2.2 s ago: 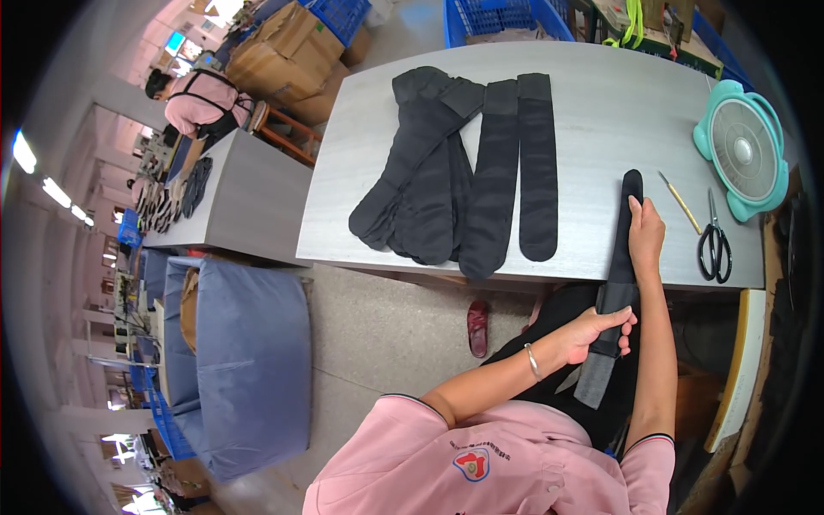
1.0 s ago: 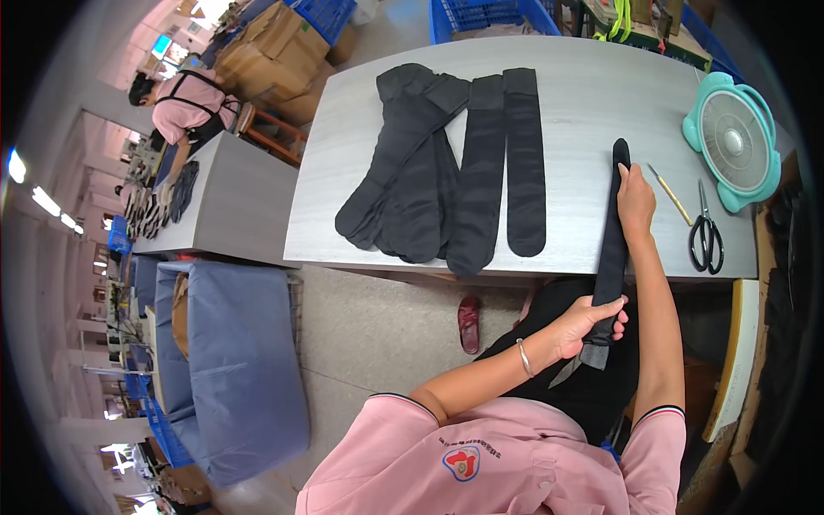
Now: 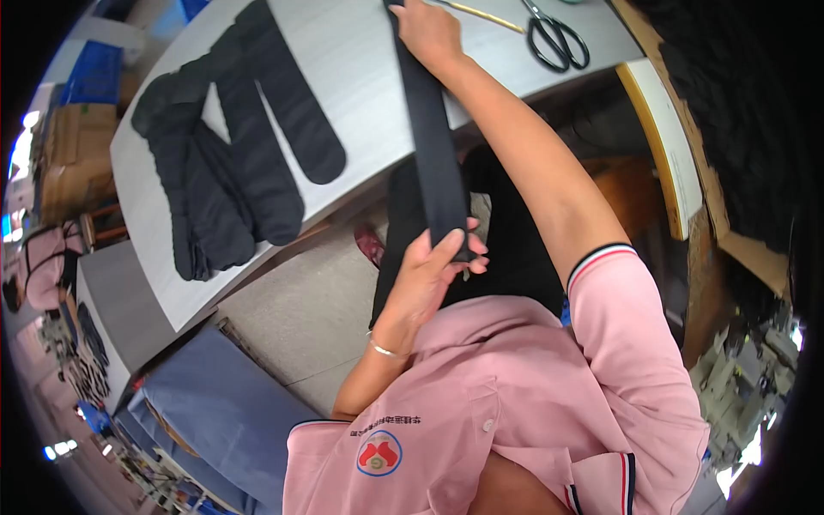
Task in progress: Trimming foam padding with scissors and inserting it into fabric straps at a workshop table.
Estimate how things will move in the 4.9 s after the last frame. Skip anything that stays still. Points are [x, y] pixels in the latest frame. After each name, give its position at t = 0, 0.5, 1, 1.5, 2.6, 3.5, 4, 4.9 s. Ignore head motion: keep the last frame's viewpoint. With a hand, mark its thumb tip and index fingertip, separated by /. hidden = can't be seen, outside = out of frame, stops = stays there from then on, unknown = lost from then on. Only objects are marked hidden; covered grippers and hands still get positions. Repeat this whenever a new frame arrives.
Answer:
black padded fabric strap: [430, 126] [433, 141] [429, 147] [417, 116] [462, 152] [480, 217] [501, 269] [460, 224]
wooden-handled awl: [479, 14] [479, 14] [479, 14] [479, 14] [479, 14] [479, 14] [479, 14] [480, 38]
left hand: [458, 231]/[474, 223] [441, 241]/[456, 231] [439, 285]/[445, 267] [439, 207]/[444, 212] [429, 52]/[407, 25] [424, 142]/[408, 119] [480, 201]/[477, 179] [427, 155]/[431, 136]
right hand: [393, 10]/[408, 14] [394, 9]/[405, 15] [394, 7]/[407, 12] [408, 81]/[429, 67] [520, 237]/[521, 242] [523, 199]/[533, 177] [514, 193]/[510, 195] [475, 42]/[473, 28]

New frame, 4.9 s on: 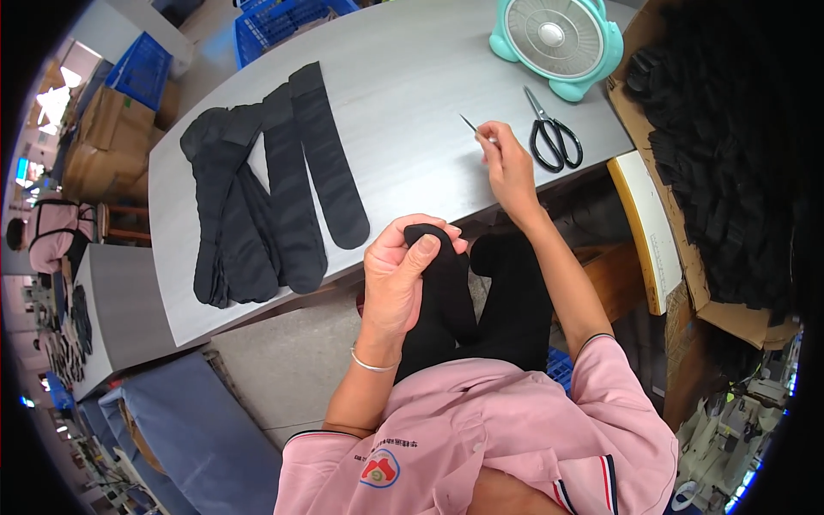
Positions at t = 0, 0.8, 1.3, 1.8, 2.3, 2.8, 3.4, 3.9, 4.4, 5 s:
black padded fabric strap: [451, 294] [480, 352] [486, 361] [489, 337] [499, 333] [483, 347] [493, 346] [416, 212] [436, 215] [445, 204]
wooden-handled awl: [487, 139] [547, 318] [574, 338] [548, 306] [532, 294] [539, 325] [549, 318] [494, 278] [486, 264] [528, 306]
left hand: [433, 239]/[437, 224] [476, 310]/[483, 286] [493, 327]/[498, 306] [490, 292]/[489, 270] [488, 314]/[496, 247] [475, 300]/[481, 275] [476, 291]/[478, 266] [339, 69]/[343, 64] [445, 160]/[414, 129] [442, 219]/[410, 196]
right hand: [482, 142]/[482, 129] [529, 308]/[515, 301] [546, 336]/[538, 326] [522, 299]/[525, 282] [508, 290]/[502, 292] [518, 307]/[524, 292] [512, 308]/[528, 289] [460, 292]/[457, 286] [454, 276]/[455, 278] [493, 291]/[497, 278]

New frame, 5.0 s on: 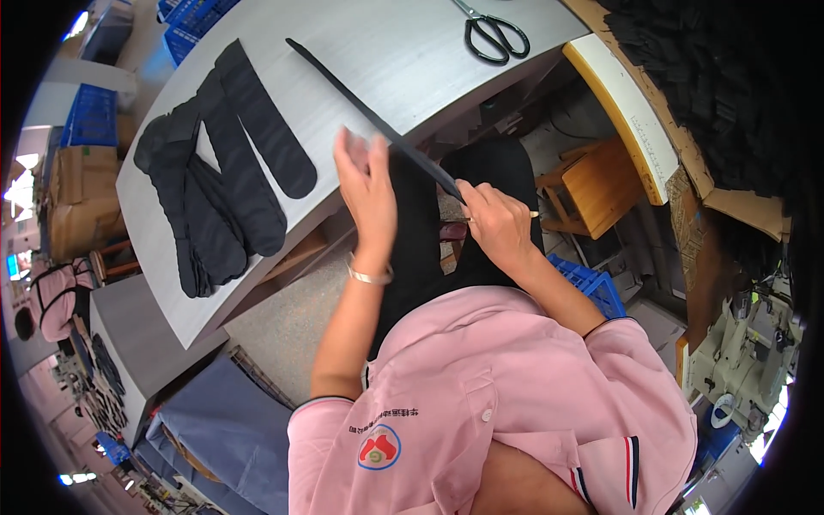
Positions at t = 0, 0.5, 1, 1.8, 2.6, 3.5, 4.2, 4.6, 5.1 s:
black padded fabric strap: [382, 126] [359, 149] [359, 155] [420, 216] [575, 321] hidden hidden hidden [629, 336]
wooden-handled awl: [502, 210] [491, 212] [482, 210] [522, 231] [560, 353] [419, 42] stops
gray foam strip: hidden hidden hidden hidden hidden hidden hidden [750, 87] [409, 195]
left hand: [380, 141]/[346, 130] [408, 194]/[413, 189] [416, 200]/[414, 188] [394, 183]/[393, 177] [354, 164]/[339, 140] [366, 175]/[349, 140] [379, 163]/[349, 128] [374, 162]/[335, 131] [433, 205]/[424, 174]
right hand: [461, 203]/[461, 188] [462, 209]/[459, 193] [447, 214]/[449, 214] [502, 249]/[500, 241] [549, 346]/[555, 345] [439, 52]/[432, 32] unknown

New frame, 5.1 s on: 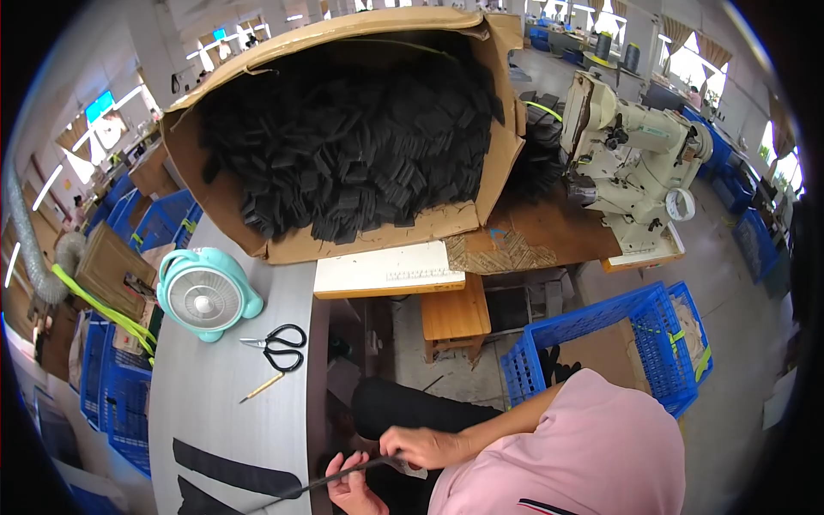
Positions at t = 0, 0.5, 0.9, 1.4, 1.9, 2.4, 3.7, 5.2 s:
gray foam strip: [337, 476] [355, 444] [391, 440] [399, 402] [382, 423] [357, 451] [365, 458] [378, 468]
flat black fabric sleeve: [236, 473] [236, 473] [236, 473] [243, 472] [256, 464] [266, 465] [273, 467] [276, 478]
left hand: [354, 469]/[337, 456] [296, 498]/[297, 494] [341, 474]/[337, 466] [310, 484]/[295, 478] [307, 480]/[303, 474] [303, 493]/[303, 484] [323, 495]/[316, 489] [319, 482]/[313, 476]
right hand: [398, 456]/[391, 453] [424, 382]/[415, 360] [355, 465]/[332, 451] [342, 459]/[328, 452] [343, 452]/[332, 447] [317, 479]/[300, 465] [326, 487]/[316, 479] [330, 473]/[320, 468]

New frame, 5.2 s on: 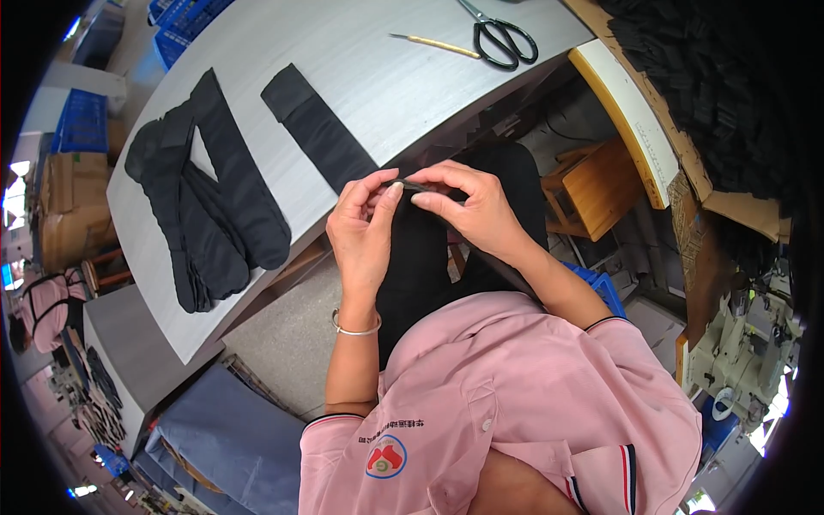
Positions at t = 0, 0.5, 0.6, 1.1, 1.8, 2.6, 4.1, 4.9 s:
black-handled scissors: [494, 33] [494, 33] [494, 33] [488, 34] [517, 197] [484, 237] [484, 235] [480, 231]
gray foam strip: [476, 242] [472, 223] [466, 220] [460, 216] [451, 216] [448, 220] [460, 227] [463, 226]
flat black fabric sleeve: [328, 142] [340, 141] [335, 141] [336, 140] [343, 139] [349, 142] [357, 145] [366, 150]
left hand: [393, 189]/[392, 176] [413, 165]/[401, 148] [408, 165]/[400, 151] [391, 164]/[388, 153] [368, 159]/[367, 152] [376, 162]/[375, 151] [398, 169]/[398, 161] [415, 174]/[409, 164]
right hand: [423, 194]/[416, 178] [438, 146]/[429, 140] [473, 95]/[471, 87] [507, 47]/[513, 45] [508, 225]/[528, 205] [478, 267]/[509, 234] [469, 260]/[505, 238] [465, 253]/[500, 234]

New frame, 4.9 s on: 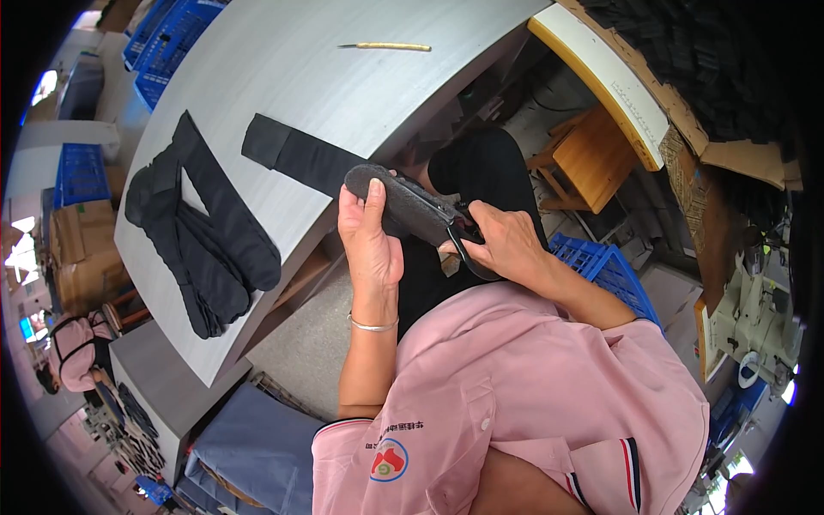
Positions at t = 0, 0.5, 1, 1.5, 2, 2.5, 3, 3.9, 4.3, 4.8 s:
black-handled scissors: [456, 225] [454, 217] [523, 130] [465, 23] [474, 24] stops
gray foam strip: [435, 224] [441, 225] [445, 210] [428, 200] [449, 202] [472, 227] [474, 234] [483, 222] [486, 218] [448, 235]
left hand: [378, 181]/[373, 172] [392, 180]/[389, 172] [357, 174]/[362, 159] [345, 181]/[342, 160] [363, 200]/[347, 162] [335, 201]/[350, 180] [352, 206]/[349, 185] [347, 216]/[340, 199] [358, 213]/[355, 202] [378, 213]/[368, 198]
right hand: [445, 250]/[480, 224] [443, 245]/[479, 223] [507, 153]/[535, 158] [460, 28]/[477, 19] [399, 203]/[382, 169] [413, 230]/[382, 209] [388, 233]/[377, 187] [369, 222]/[362, 192] [381, 215]/[381, 191] [394, 213]/[392, 192]

